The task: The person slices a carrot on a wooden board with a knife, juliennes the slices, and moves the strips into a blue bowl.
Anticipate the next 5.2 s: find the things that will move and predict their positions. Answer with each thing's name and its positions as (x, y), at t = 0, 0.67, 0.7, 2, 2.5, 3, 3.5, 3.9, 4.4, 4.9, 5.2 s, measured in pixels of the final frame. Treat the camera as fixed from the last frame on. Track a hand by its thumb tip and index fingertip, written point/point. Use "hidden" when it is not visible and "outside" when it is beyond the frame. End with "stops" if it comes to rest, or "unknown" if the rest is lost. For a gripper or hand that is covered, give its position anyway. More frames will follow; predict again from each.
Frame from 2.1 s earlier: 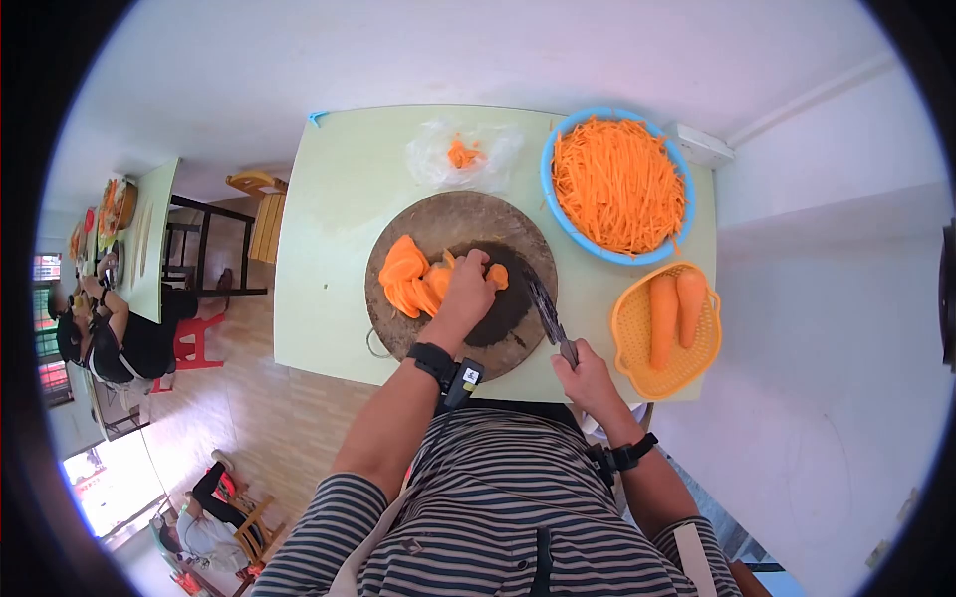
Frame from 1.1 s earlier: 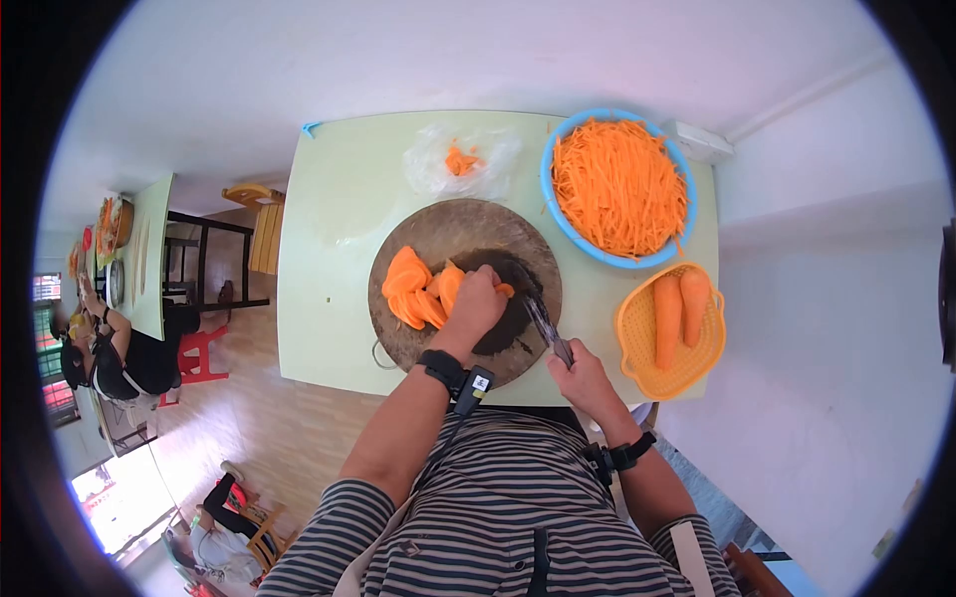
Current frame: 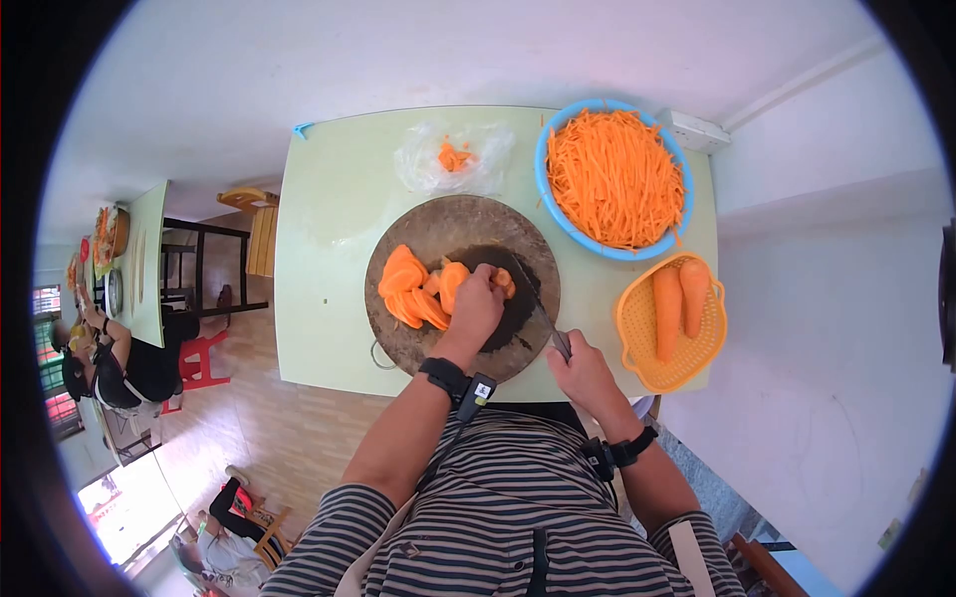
dark cleaver knife: (541, 307) (535, 310) (535, 311) (534, 311) (507, 319) (508, 316) (504, 308) (500, 304) (501, 302) (499, 307) (494, 293)
left hand: (498, 287)/(495, 273) (496, 296)/(489, 278) (495, 298)/(489, 280) (492, 300)/(489, 287) stops
right hand: (551, 351)/(564, 351) (543, 352)/(559, 355) (542, 352)/(559, 355) (540, 355)/(551, 358) (520, 370)/(532, 366) (519, 370)/(534, 356) (517, 360)/(527, 336) (514, 355)/(522, 330) (512, 353)/(522, 326) (513, 360)/(522, 336) (507, 342)/(518, 318)

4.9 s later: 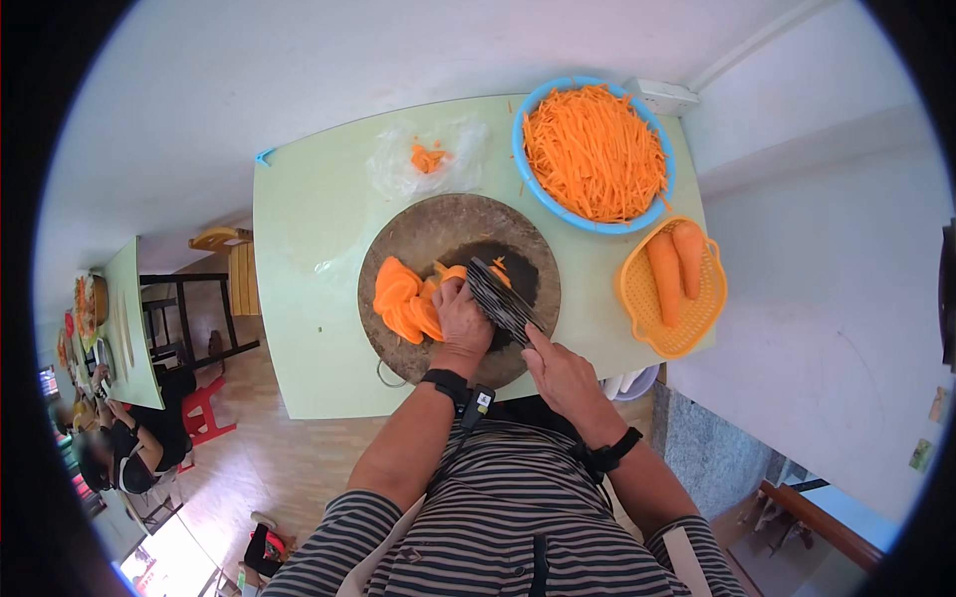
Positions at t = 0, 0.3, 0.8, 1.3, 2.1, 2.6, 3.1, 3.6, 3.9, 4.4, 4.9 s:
right hand: (528, 355)/(531, 329) (519, 337)/(524, 311) (532, 356)/(535, 333) (521, 340)/(526, 315) (529, 353)/(532, 330) (524, 341)/(528, 317) (520, 338)/(525, 316) (526, 347)/(530, 324) (529, 346)/(531, 325) (524, 339)/(527, 318) (529, 345)/(532, 326)

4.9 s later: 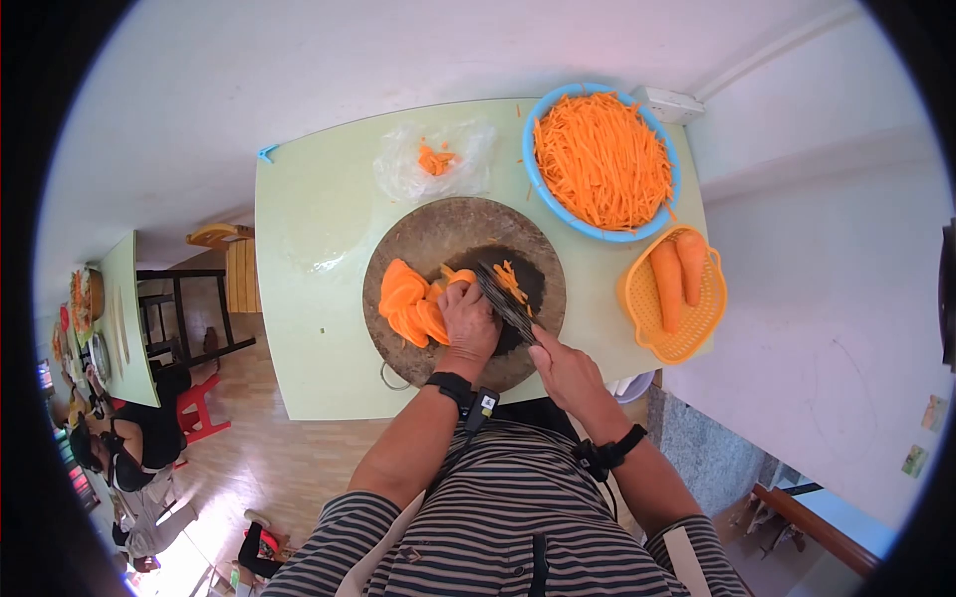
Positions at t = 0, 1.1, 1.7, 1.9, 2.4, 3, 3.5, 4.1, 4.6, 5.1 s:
dark cleaver knife: (509, 306) (509, 310) (513, 313) (509, 308) (521, 308) (513, 302) (514, 306) (528, 306) (525, 314) (525, 319)
right hand: (536, 350)/(539, 331) (537, 355)/(540, 336) (541, 357)/(541, 338) (540, 350)/(540, 335) (550, 346)/(546, 331) (538, 338)/(537, 326) (548, 347)/(544, 335) (555, 344)/(546, 338) (554, 351)/(547, 344) (553, 359)/(548, 349)

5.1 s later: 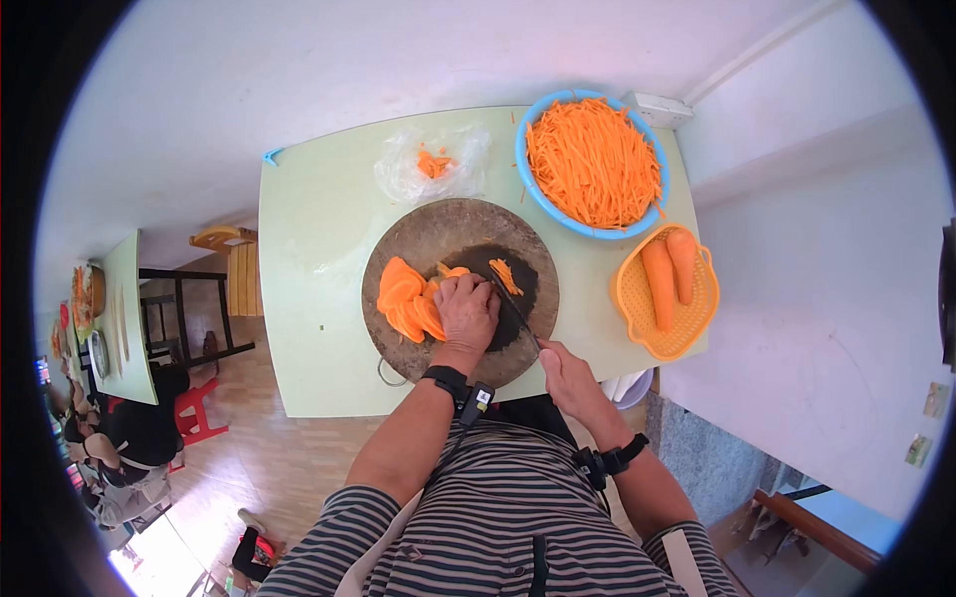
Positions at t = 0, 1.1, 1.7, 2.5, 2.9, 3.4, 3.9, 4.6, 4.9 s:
stack of oval carrot slices: (457, 275) hidden (466, 296) (465, 293) (477, 291) (479, 297) (483, 303) (483, 309) (484, 311)
left hand: (493, 295)/(491, 288) (481, 284)/(481, 279) (457, 274)/(458, 262) (472, 307)/(448, 280) (487, 316)/(469, 286) (489, 322)/(469, 297) (497, 317)/(467, 303) (487, 309)/(469, 306) (445, 315)/(424, 315)
right hand: (546, 351)/(541, 344) (547, 352)/(538, 353) (549, 356)/(538, 361) (551, 348)/(540, 359) (553, 346)/(542, 357) (554, 341)/(544, 349) (554, 338)/(545, 347) stops

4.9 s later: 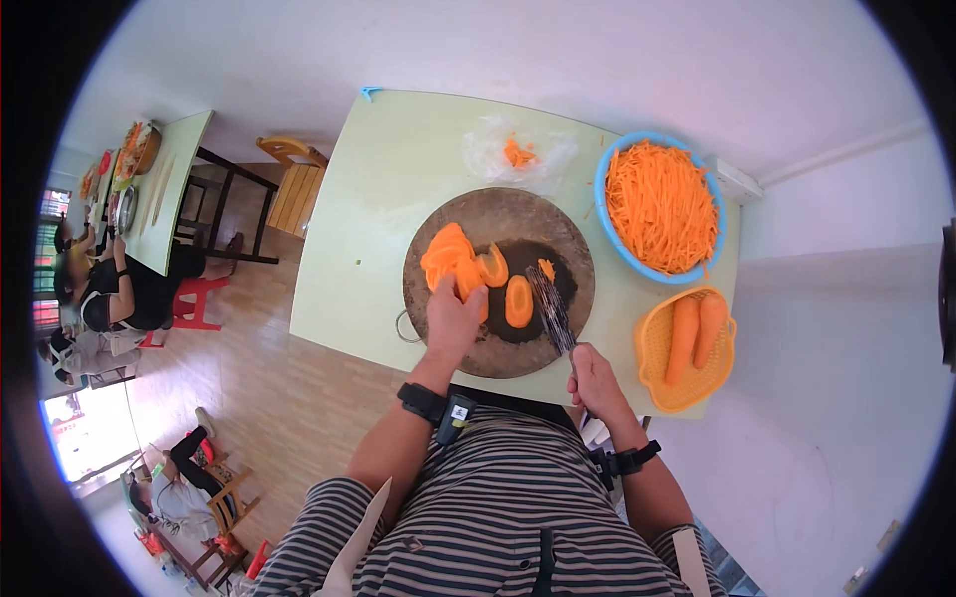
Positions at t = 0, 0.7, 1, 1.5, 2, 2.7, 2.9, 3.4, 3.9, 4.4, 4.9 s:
left hand: (482, 290)/(462, 284) (498, 305)/(483, 287) (524, 318)/(506, 295) (523, 308)/(506, 300) (514, 309)/(505, 298) (527, 306)/(514, 295) (534, 313)/(524, 297) (531, 320)/(534, 305) (531, 322)/(534, 306) (540, 313)/(539, 301) (503, 280)/(508, 262)
right hand: (579, 346)/(567, 362) (577, 348)/(565, 359) (579, 346)/(568, 359) (582, 343)/(570, 362) (584, 334)/(581, 332) (581, 351)/(580, 344) (582, 352)/(580, 345) (570, 370)/(577, 353) (562, 363)/(571, 346) (576, 349)/(578, 336) (578, 359)/(578, 349)

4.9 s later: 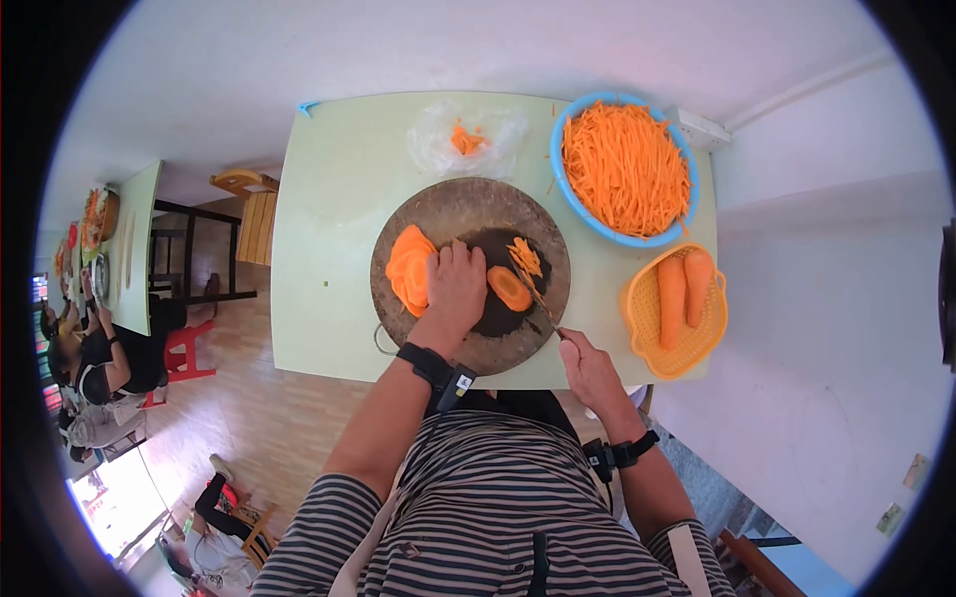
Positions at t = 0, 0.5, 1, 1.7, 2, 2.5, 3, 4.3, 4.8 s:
dark cleaver knife: (538, 298) (539, 299) (538, 300) (541, 302) (540, 302) (532, 300) (530, 305) (523, 303) (517, 296)
curved carrot slice: (473, 265) (489, 270) (506, 275) (510, 281) (511, 281) hidden hidden hidden hidden
left hand: (473, 274)/(474, 255) (468, 266)/(470, 236) (492, 293)/(498, 273) (507, 305)/(492, 289) (507, 302)/(490, 289) (516, 301)/(509, 290) stops

